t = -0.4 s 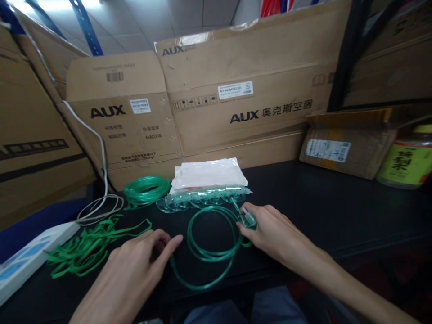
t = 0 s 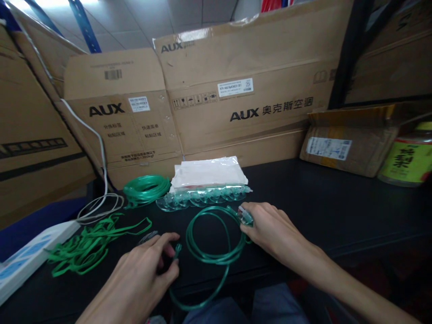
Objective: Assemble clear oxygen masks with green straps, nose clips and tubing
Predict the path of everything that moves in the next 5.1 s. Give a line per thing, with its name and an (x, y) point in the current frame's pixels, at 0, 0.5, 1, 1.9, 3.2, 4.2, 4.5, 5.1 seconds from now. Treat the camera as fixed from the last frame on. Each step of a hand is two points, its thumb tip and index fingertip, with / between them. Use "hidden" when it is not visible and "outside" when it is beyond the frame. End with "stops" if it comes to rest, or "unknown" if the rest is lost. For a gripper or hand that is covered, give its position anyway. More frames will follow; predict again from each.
coiled green oxygen tubing: (213, 243) (214, 243) (221, 245) (221, 254) (219, 243) (216, 247) (216, 247) (213, 250)
clear oxygen mask with green strap: (246, 219) (244, 219) (237, 215) (227, 217) (234, 222) (235, 227) stops
left hand: (172, 259)/(180, 241) (191, 216)/(197, 212) (208, 213)/(219, 209) (211, 220)/(213, 233) (209, 211)/(213, 207) (216, 218)/(218, 216) (216, 221)/(219, 218) (214, 218)/(217, 215)
right hand: (244, 223)/(241, 218) (244, 226)/(240, 219) (236, 223)/(232, 220) (210, 223)/(216, 219) (219, 203)/(217, 222) (224, 213)/(224, 227) (224, 214)/(227, 229) (219, 214)/(219, 226)

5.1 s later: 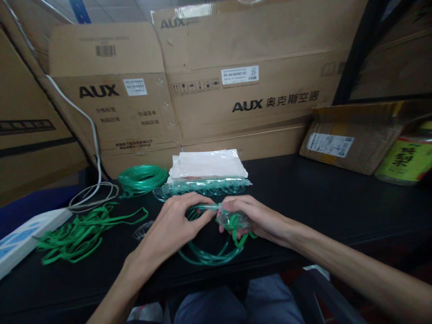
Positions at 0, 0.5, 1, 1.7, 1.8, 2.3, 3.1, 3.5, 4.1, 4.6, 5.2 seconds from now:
coiled green oxygen tubing: (211, 241) (210, 234) (211, 233) (206, 231) (206, 232) (210, 235) (212, 238) (212, 232) (212, 235) stops
clear oxygen mask with green strap: (233, 221) (229, 214) (227, 214) (227, 216) (228, 217) (229, 220) (229, 221) (230, 216) (229, 218) stops
left hand: (213, 210)/(216, 206) (212, 200)/(208, 214) (211, 199)/(209, 208) (210, 199)/(205, 214) (211, 200)/(204, 217) (213, 206)/(211, 212) (214, 206)/(211, 215) (212, 201)/(212, 202) (208, 204)/(211, 211) (210, 204)/(210, 213) (206, 206)/(212, 212)
right hand: (220, 205)/(219, 217) (219, 204)/(216, 214) (217, 208)/(214, 216) (217, 203)/(216, 215) (218, 203)/(219, 216) (218, 207)/(224, 219) (217, 207)/(223, 219) (219, 200)/(226, 216) stops

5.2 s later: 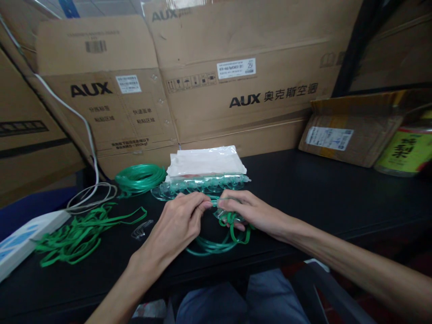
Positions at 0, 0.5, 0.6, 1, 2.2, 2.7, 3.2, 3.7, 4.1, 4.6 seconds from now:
coiled green oxygen tubing: (212, 234) (212, 233) (210, 234) (213, 233) (219, 238) (224, 242) (232, 239) (238, 232) (240, 234) (235, 225)
clear oxygen mask with green strap: (228, 217) (226, 214) (225, 209) (224, 207) (214, 200) (220, 197) (227, 195) (226, 190) (226, 191) (226, 184)
left hand: (205, 204)/(210, 210) (207, 199)/(209, 208) (204, 198)/(205, 206) (203, 209)/(201, 212) (199, 214)/(202, 206) (206, 206)/(205, 205) (222, 205)/(220, 207) (227, 197)/(224, 203) (230, 199)/(224, 206) (223, 190)/(218, 203)
right hand: (216, 202)/(227, 215) (213, 200)/(219, 212) (216, 194)/(216, 203) (239, 196)/(237, 195) (233, 226)/(231, 200) (234, 218)/(233, 192) (242, 207)/(234, 188) (241, 200)/(234, 195) (242, 187)/(234, 195) (244, 192)/(252, 195)

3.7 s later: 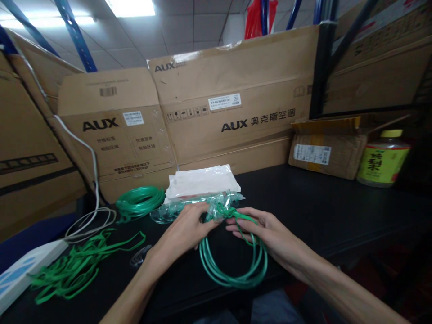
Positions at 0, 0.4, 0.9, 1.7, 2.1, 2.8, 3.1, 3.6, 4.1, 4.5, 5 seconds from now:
coiled green oxygen tubing: (234, 252) (235, 254) (231, 245) (222, 225) (230, 232) (246, 246) (252, 250) (267, 242) (267, 245) stops
clear oxygen mask with green strap: (221, 211) (221, 211) (220, 204) (212, 194) (213, 197) (232, 204) (235, 205) (248, 200) stops
left hand: (222, 217)/(220, 223) (225, 218)/(220, 226) (218, 211)/(214, 223) (210, 202)/(207, 214) (218, 208)/(217, 214) (226, 215)/(225, 224) (232, 218)/(229, 226) (229, 173)/(220, 178) (236, 180)/(230, 175) (232, 181)/(227, 175) unknown
right hand: (233, 220)/(229, 215) (233, 208)/(228, 215) (236, 212)/(245, 214) (236, 223)/(232, 221) (217, 217)/(223, 197) (241, 210)/(240, 229) (247, 206)/(251, 231) (261, 201)/(266, 225) stops

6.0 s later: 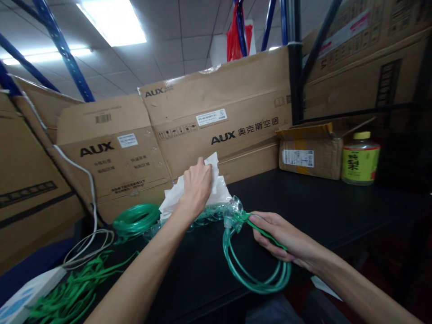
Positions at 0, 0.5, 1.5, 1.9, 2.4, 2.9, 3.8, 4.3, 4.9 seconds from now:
coiled green oxygen tubing: (257, 257) (263, 267) (252, 263) (261, 273) (257, 271) (251, 266) (250, 265) (247, 269) (248, 276)
clear oxygen mask with green strap: (234, 214) (248, 207) (247, 217) (246, 221) (245, 219) (242, 217) (237, 216) (231, 223) (229, 222)
white and clear packaging pouch: (189, 189) (197, 211) (194, 207) (197, 217) (192, 205) (202, 206) (199, 211) (197, 219) (192, 223)
left hand: (208, 174)/(209, 173) (216, 206)/(220, 204) (233, 217)/(236, 202) (233, 222)/(239, 211) (244, 236)/(251, 225) (249, 243)/(256, 235) (247, 238)/(249, 230) stops
right hand: (248, 214)/(255, 233) (257, 212)/(270, 243) (244, 220)/(254, 242) (247, 224)/(261, 256) (246, 223)/(256, 256) (248, 219)/(253, 238) (254, 232)/(254, 232) (248, 253)/(241, 235) (247, 274)/(241, 241)

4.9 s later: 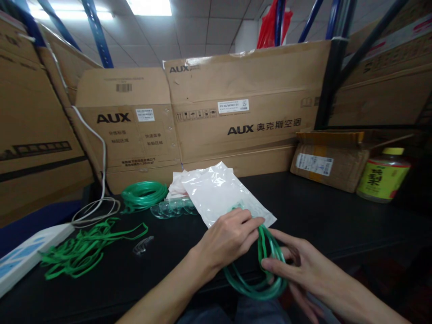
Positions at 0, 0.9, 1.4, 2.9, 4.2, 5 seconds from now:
coiled green oxygen tubing: (255, 263) (254, 241) (252, 242) (258, 224) (282, 218) (283, 213)
clear oxygen mask with green strap: (241, 211) (239, 205) (235, 208) (243, 201) (262, 205) (268, 204)
white and clear packaging pouch: (226, 198) (233, 195) (232, 197) (251, 194) (281, 212) (295, 219)
left hand: (261, 229)/(265, 222) (264, 228)/(264, 226) (265, 226)/(257, 233) (277, 235)/(277, 229) (288, 231)/(288, 227) (308, 248)/(305, 244)
right hand: (258, 261)/(249, 230) (266, 244)/(256, 225) (265, 239)/(260, 243) (271, 240)/(271, 229) (298, 243)/(295, 233) unknown

